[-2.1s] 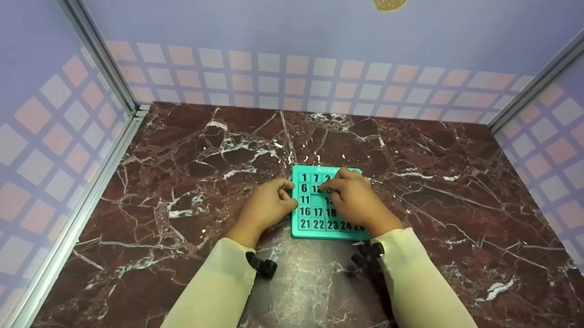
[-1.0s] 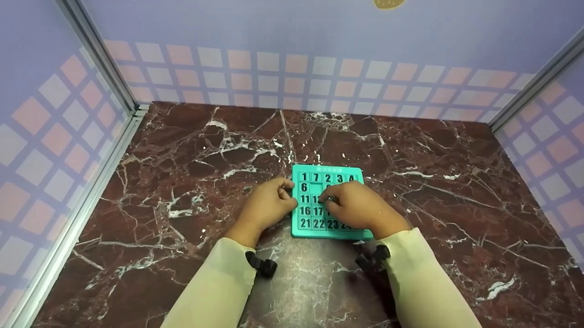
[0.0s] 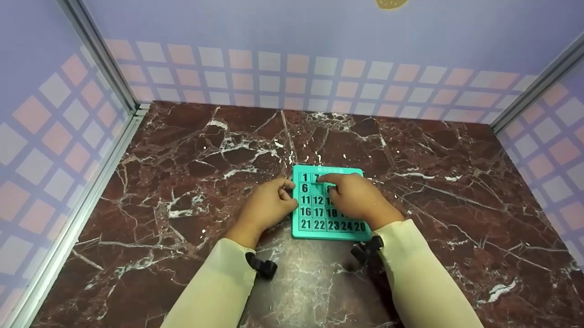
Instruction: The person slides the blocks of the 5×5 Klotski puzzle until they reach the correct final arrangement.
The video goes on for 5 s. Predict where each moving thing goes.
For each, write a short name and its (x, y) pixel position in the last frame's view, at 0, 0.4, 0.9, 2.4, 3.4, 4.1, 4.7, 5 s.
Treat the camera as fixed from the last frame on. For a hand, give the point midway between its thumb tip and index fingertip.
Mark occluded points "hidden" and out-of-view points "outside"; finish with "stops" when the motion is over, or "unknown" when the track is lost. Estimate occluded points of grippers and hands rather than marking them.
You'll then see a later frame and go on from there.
teal number 2 tile: (329, 179) (329, 179) (329, 179) (318, 178) stops
teal number 3 tile: hidden hidden hidden hidden (342, 179) (330, 179) stops
right hand: (320, 180) (320, 182) (321, 187) (323, 180) (341, 178) (330, 179) (342, 177) (353, 178)

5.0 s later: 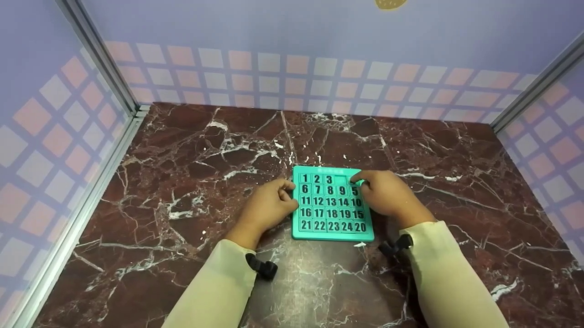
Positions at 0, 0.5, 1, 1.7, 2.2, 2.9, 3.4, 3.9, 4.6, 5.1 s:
teal number 4 tile: (353, 180) (351, 181) (342, 180) stops
right hand: (353, 178) (350, 179) (344, 179) (347, 179) (357, 186) (356, 184) (355, 183) (355, 182) (362, 198) (361, 195)

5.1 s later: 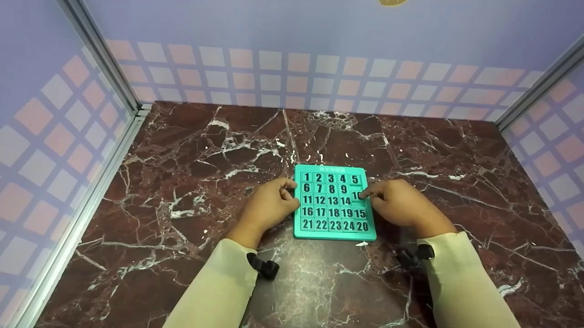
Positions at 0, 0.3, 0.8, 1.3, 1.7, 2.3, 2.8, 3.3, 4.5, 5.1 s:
teal number 15 tile: (360, 213) (360, 213) (360, 213) (360, 213) (360, 214) (359, 209) (359, 205) stops
right hand: (363, 194) (362, 192) (361, 190) (363, 194) (369, 208) (367, 208) (364, 202) (364, 201) (369, 219) (367, 214)

